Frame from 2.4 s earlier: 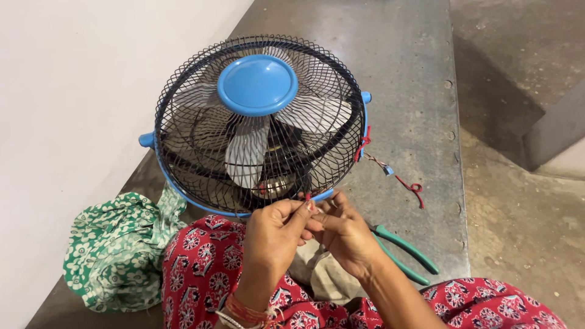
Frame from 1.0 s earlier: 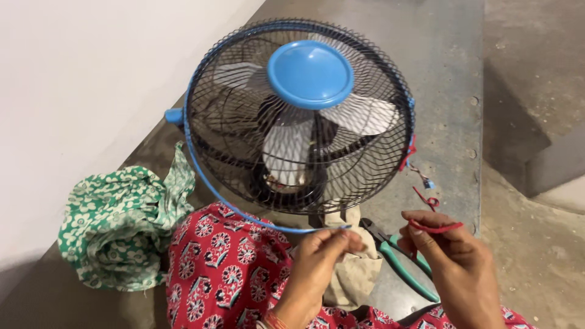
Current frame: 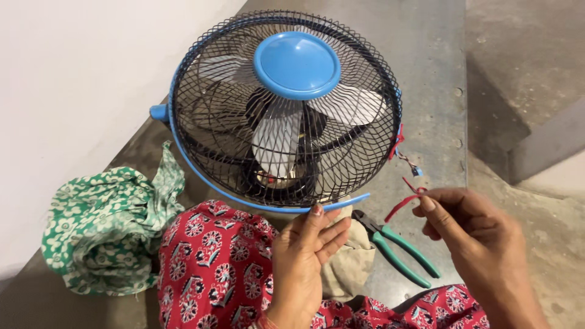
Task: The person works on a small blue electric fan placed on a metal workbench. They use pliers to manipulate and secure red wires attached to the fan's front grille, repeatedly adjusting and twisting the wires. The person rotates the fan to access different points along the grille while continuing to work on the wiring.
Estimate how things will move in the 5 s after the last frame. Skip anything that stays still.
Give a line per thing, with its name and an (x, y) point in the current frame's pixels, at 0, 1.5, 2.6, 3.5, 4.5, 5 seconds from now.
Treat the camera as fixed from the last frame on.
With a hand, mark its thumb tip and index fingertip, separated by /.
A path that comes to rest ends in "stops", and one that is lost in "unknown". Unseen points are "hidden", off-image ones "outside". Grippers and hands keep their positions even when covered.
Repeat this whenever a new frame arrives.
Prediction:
small blue fan with black grille: (285, 111) (293, 112) (296, 111) (297, 113) (295, 118) (295, 120)
short red wire: (404, 203) (340, 185) (345, 174) (345, 183) stops
left hand: (314, 208)/(329, 210) (342, 204)/(335, 189) (348, 199)/(345, 185) (353, 200)/(351, 188) (349, 196)/(352, 188) (347, 197)/(353, 193)
right hand: (430, 208)/(424, 200) (363, 197)/(355, 179) (361, 194)/(353, 180) (367, 192)/(358, 177) (363, 195)/(358, 182) (364, 197)/(358, 185)

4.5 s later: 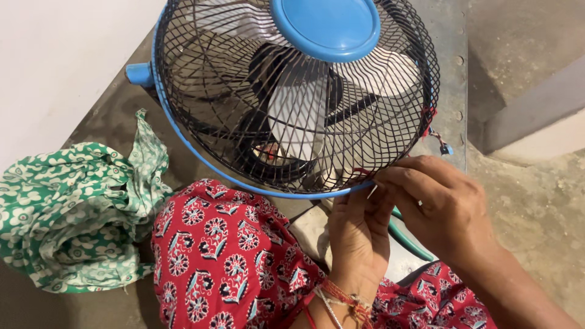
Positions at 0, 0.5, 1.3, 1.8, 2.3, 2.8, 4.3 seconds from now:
small blue fan with black grille: (294, 84) (295, 86) (299, 83) (300, 85) (302, 81) (304, 65) (323, 65)
short red wire: (364, 173) (365, 175) (367, 174) (369, 175) (381, 185) (371, 180) (359, 181)
left hand: (363, 183)/(365, 173) (359, 183)/(364, 178) (361, 193)/(353, 178) (363, 184)/(367, 181) (384, 209)/(387, 206) (383, 194)/(387, 192) (380, 190)/(353, 201)
right hand: (387, 185)/(383, 171) (388, 188)/(383, 175) (391, 186)/(388, 173) (391, 187)/(388, 175) (397, 184)/(395, 176) (387, 196)/(387, 191) (361, 203)/(376, 192)

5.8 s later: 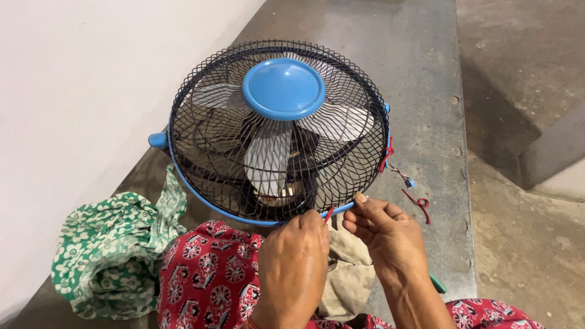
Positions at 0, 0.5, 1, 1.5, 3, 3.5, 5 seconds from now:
short red wire: (329, 215) (331, 213) (330, 213) (335, 204) (337, 201) (343, 200) (348, 201)
left hand: (325, 225)/(314, 234) (330, 221)/(324, 225) (330, 224)/(322, 228) (335, 212)/(331, 210) (341, 211)/(335, 210) (336, 204)/(337, 200) (340, 214)/(338, 211)
right hand: (364, 197)/(359, 202) (359, 205)/(351, 214) (344, 214)/(340, 217) (348, 233)/(345, 225) (351, 210)/(346, 200) (350, 210)/(354, 206) (359, 208)/(383, 193)

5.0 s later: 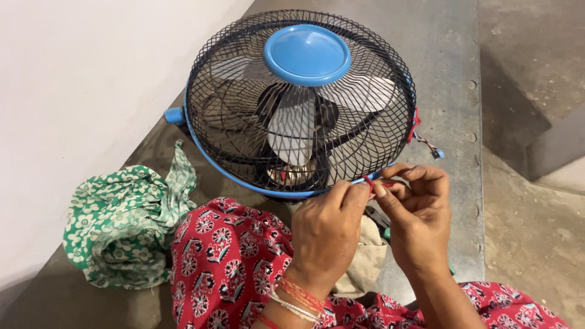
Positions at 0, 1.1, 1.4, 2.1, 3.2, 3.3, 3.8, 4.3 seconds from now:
short red wire: (371, 184) (381, 173) (377, 176) hidden hidden hidden hidden hidden
left hand: (363, 196)/(361, 193) (377, 209)/(371, 214) (372, 205)/(367, 209) (375, 189)/(370, 194) (366, 180)/(364, 180) (366, 179)/(367, 177) (374, 183)/(362, 188) (353, 205)/(370, 176)
right hand: (381, 191)/(408, 177) (398, 160)/(424, 169) (398, 173)/(421, 185) (391, 188)/(405, 177) (359, 216)/(357, 208) (363, 220)/(361, 212) (385, 201)/(381, 191) (379, 196)/(374, 191)

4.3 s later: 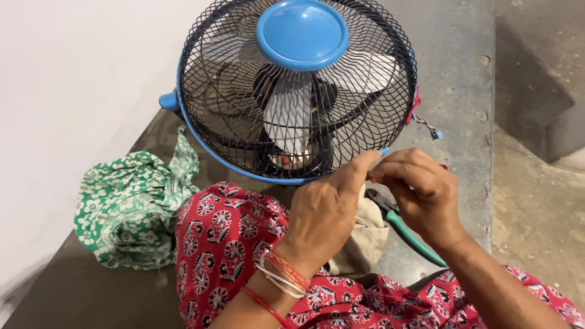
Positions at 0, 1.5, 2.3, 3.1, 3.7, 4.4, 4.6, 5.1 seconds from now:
small blue fan with black grille: (296, 86) (296, 86) (296, 86) (296, 86) (296, 86) (290, 95) (293, 95) (299, 99)
short red wire: hidden hidden (362, 171) (362, 170) (362, 170) (352, 184) (352, 184) hidden
left hand: (354, 184)/(371, 153) (358, 177)/(358, 169) (355, 169)/(344, 140) (362, 180)/(359, 168) (356, 180)/(358, 176) (175, 115)/(207, 118) (182, 118)/(208, 116) (205, 138)/(206, 131)
right hand: (382, 175)/(376, 170) (370, 180)/(367, 168) (374, 184)/(371, 167) (367, 171)/(374, 163) (380, 168)/(379, 167) (423, 66)/(403, 85) (414, 77)/(398, 84) (434, 45)/(437, 37)

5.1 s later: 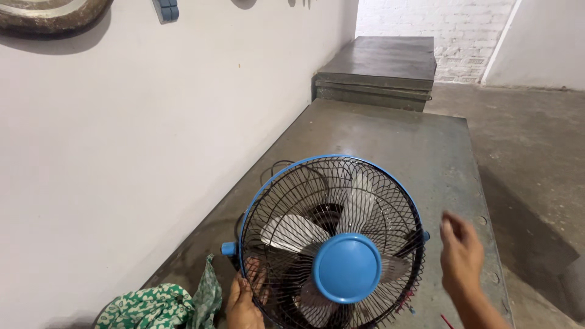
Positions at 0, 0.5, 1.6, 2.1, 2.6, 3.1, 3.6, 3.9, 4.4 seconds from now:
small blue fan with black grille: (331, 247) (340, 248) (363, 250) (361, 250) (359, 254) (352, 256) (350, 264) (355, 249) (339, 261)
looped red wire: (447, 322) (447, 322) (447, 322) (451, 283) (456, 235) (438, 222) (456, 234) (450, 271) (446, 208)
left hand: (242, 280)/(243, 270) (250, 278)/(250, 266) (358, 190)/(353, 186) (354, 200)/(349, 187) (358, 207)/(358, 190) (359, 217)/(357, 201) (370, 257)/(363, 185) (357, 241)/(352, 156) (352, 279)/(352, 192)
right hand: (446, 223)/(445, 214) (410, 185)/(398, 180) (472, 304)/(467, 297) outside (456, 223)/(446, 220) (435, 211)/(423, 205) (454, 214)/(451, 208) (447, 257)/(440, 250) (436, 204)/(424, 197)

